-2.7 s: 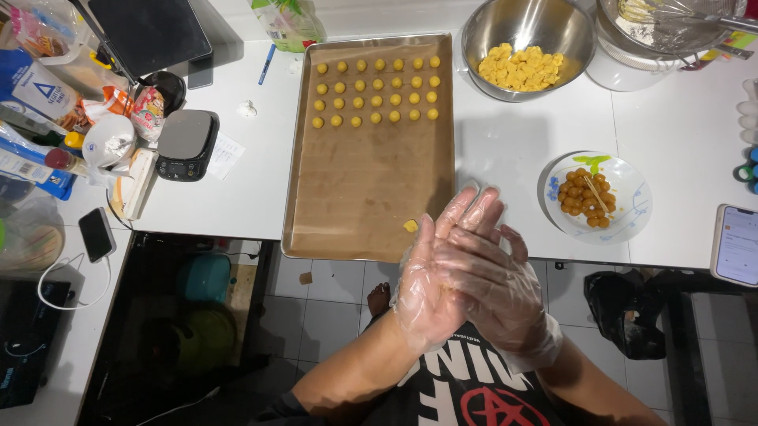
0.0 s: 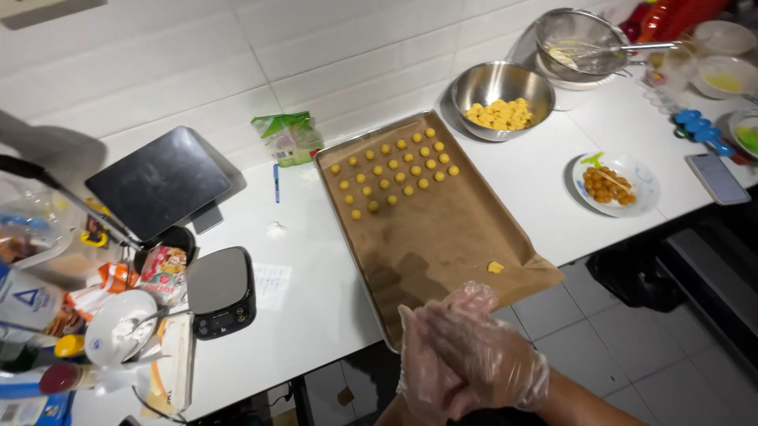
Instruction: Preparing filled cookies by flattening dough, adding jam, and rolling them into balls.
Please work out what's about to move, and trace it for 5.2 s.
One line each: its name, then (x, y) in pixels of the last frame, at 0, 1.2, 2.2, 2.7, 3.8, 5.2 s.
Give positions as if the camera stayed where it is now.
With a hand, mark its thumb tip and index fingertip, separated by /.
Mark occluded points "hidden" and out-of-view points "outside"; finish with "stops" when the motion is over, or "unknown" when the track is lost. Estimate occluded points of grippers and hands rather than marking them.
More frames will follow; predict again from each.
left hand: (404, 310)/(467, 285) (498, 301)/(581, 283) (404, 315)/(436, 264) (232, 295)/(286, 261) (272, 270)/(313, 221) (334, 232)/(362, 218)
right hand: (454, 417)/(424, 321) (588, 404)/(549, 296) (425, 402)/(388, 288) (277, 381)/(296, 268) (302, 339)/(310, 233) (401, 280)/(384, 230)

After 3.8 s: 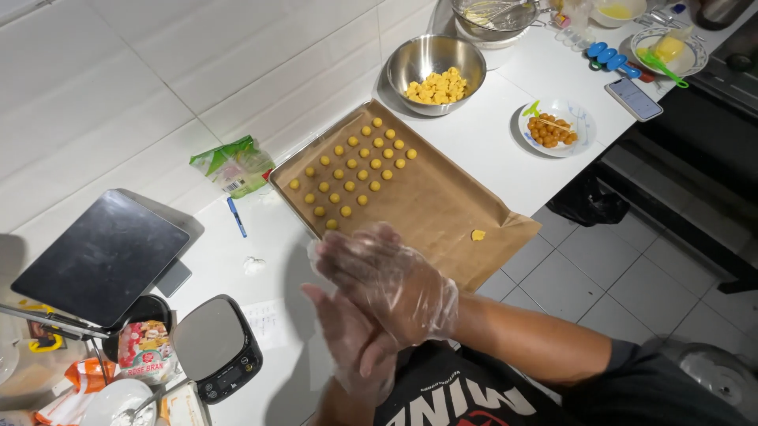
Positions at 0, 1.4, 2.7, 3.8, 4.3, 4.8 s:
round yellow dough ball: hidden (363, 284) (360, 296) (350, 298) (367, 273) (351, 226)
left hand: (313, 321)/(339, 257) (338, 253)/(363, 230) (329, 262)/(367, 229) (305, 310)/(323, 251) (309, 291)/(320, 243) (309, 341)/(299, 324)
right hand: (369, 380)/(341, 271) (445, 287)/(404, 241) (385, 308)/(368, 276) (354, 313)/(350, 280) (368, 285)/(359, 269) (351, 236)/(344, 220)

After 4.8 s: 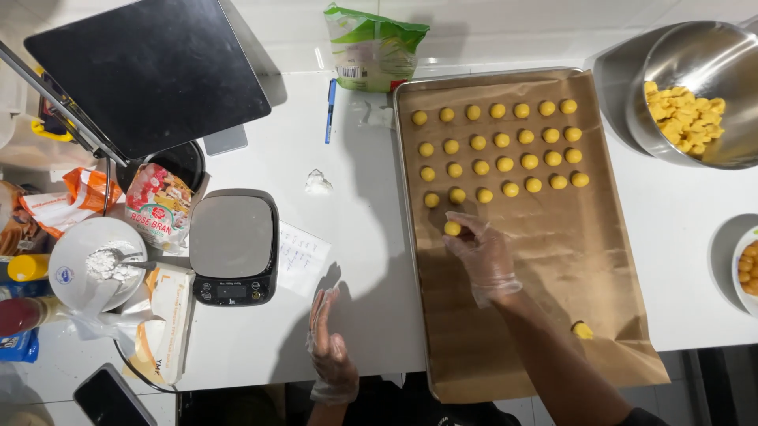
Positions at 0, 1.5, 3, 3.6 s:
round yellow dough ball: (452, 228) (431, 225) stops
right hand: (444, 240)/(449, 216) (429, 227)/(432, 214) (437, 236)/(455, 222) (424, 228)/(448, 215)

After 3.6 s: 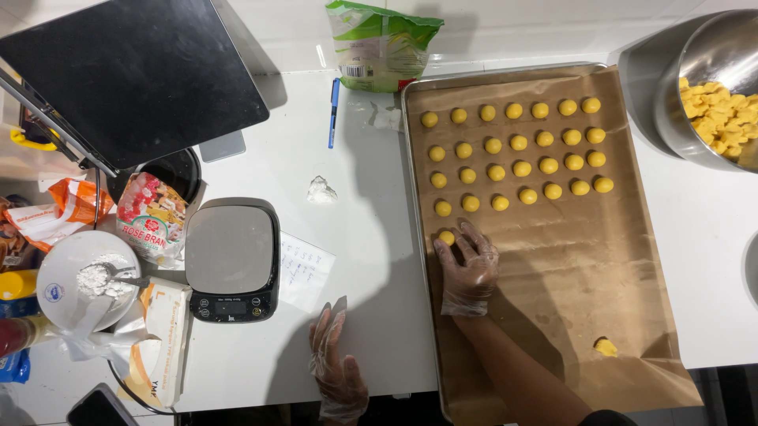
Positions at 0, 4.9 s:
right hand: (435, 242)/(460, 227) (664, 90)/(649, 92)

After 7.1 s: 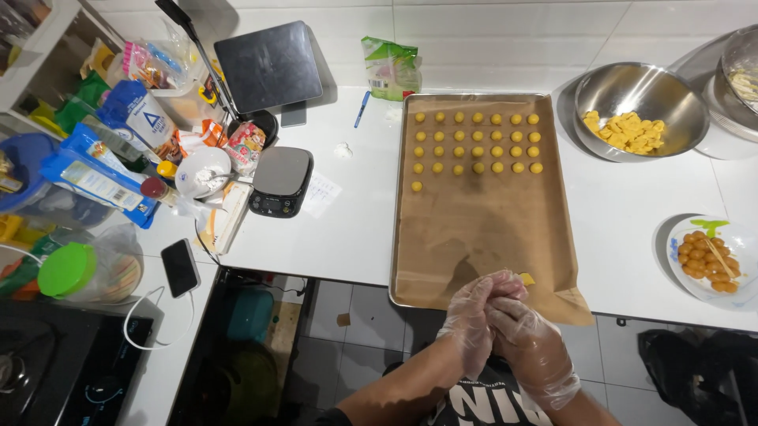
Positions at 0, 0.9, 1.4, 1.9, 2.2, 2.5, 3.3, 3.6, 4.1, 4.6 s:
larger yellow dough piece: hidden (442, 319) (447, 324) (472, 328) (476, 324) (481, 328) (509, 301) (523, 289) (564, 276) (606, 264)
small yellow dough piece: hidden (466, 306) hidden hidden hidden hidden (529, 272) (547, 252) (603, 235) (625, 233)
left hand: (494, 276)/(508, 275) (433, 283)/(463, 278) (437, 287)/(468, 282) (468, 290)/(498, 288) (466, 285)/(503, 284) (468, 289)/(510, 282) (485, 259)/(531, 247) (515, 230)/(555, 218) (597, 221)/(624, 202) (624, 215)/(654, 201)
right hand: (485, 326)/(483, 308) (468, 316)/(462, 300) (480, 312)/(473, 303) (522, 312)/(513, 303) (532, 313)/(524, 300) (515, 315)/(511, 303) (509, 307)/(491, 296) (552, 295)/(562, 273) (576, 273)/(570, 263) (593, 270)/(574, 250)

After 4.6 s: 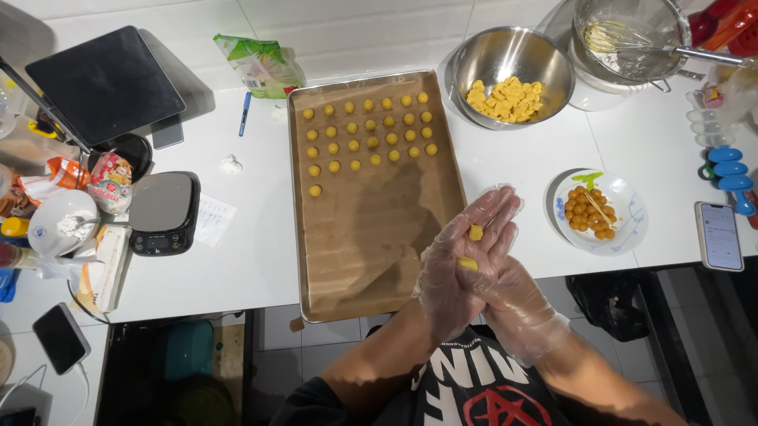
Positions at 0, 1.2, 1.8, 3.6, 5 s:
larger yellow dough piece: (468, 264) (447, 271) (451, 263) (431, 276) (394, 293)
small yellow dough piece: (476, 233) (459, 232) (462, 228) (446, 238) (388, 266)
thin wooden pick: (598, 208) (598, 208) (598, 208) (598, 208) (613, 205)
left hand: (470, 217)/(499, 194) (450, 217)/(483, 193) (436, 236)/(486, 192) (409, 223)/(465, 198) (378, 257)/(378, 230)
right hand: (460, 270)/(447, 249) (452, 257)/(435, 239) (453, 257)/(439, 235) (429, 271)/(427, 248) (620, 219)/(617, 223)

